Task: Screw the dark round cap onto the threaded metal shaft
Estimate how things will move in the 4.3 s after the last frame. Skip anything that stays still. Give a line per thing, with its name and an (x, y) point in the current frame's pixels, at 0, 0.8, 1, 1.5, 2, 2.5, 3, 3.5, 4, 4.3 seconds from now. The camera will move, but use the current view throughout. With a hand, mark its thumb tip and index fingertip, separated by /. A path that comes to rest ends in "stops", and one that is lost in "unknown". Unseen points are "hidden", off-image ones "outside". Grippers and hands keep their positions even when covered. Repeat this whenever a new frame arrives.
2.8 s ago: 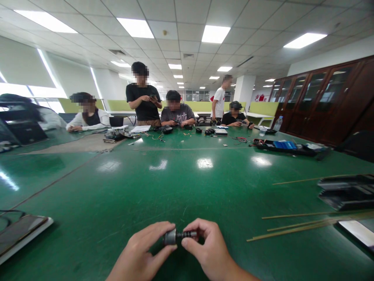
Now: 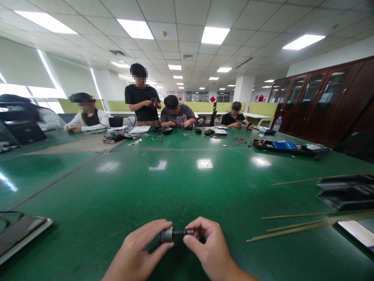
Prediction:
metal shaft with round cylindrical head: (171, 234) (170, 233) (170, 232) (170, 232) (170, 232) (170, 232) (169, 232) (169, 231) (168, 230) (167, 228)
left hand: (169, 244)/(170, 226) (167, 242)/(170, 224) (168, 242)/(170, 224) (166, 242)/(169, 224) (166, 242)/(169, 224) (166, 242)/(168, 223) (166, 242)/(168, 223) (165, 241)/(168, 222) (164, 239)/(167, 221) (162, 237)/(165, 219)

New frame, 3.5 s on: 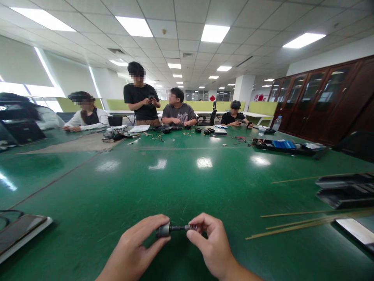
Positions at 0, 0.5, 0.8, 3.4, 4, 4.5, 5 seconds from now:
right hand: (189, 232)/(190, 229) (190, 231)/(190, 228) (189, 230)/(191, 229) outside/(170, 276) outside/(168, 280) outside/(168, 278) (179, 252)/(177, 239)

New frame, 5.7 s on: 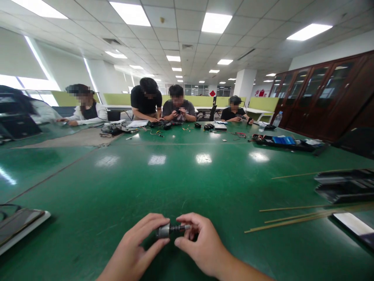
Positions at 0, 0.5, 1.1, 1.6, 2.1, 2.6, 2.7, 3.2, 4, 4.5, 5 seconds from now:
dark coil spring: (177, 229) (183, 231) stops
right hand: (178, 243)/(177, 222) (179, 240)/(177, 230) (178, 240)/(177, 235) (178, 240)/(177, 237) (179, 239)/(178, 237) (179, 240)/(177, 238) (179, 240)/(178, 237) (180, 239)/(178, 236) (180, 238)/(178, 235) (180, 238)/(179, 236) (182, 236)/(179, 233)

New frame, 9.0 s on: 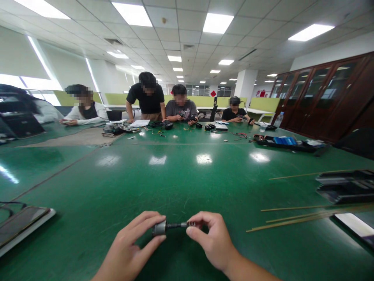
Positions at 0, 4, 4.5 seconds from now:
right hand: (189, 228)/(187, 228) (183, 278)/(172, 263) (185, 238)/(182, 227)

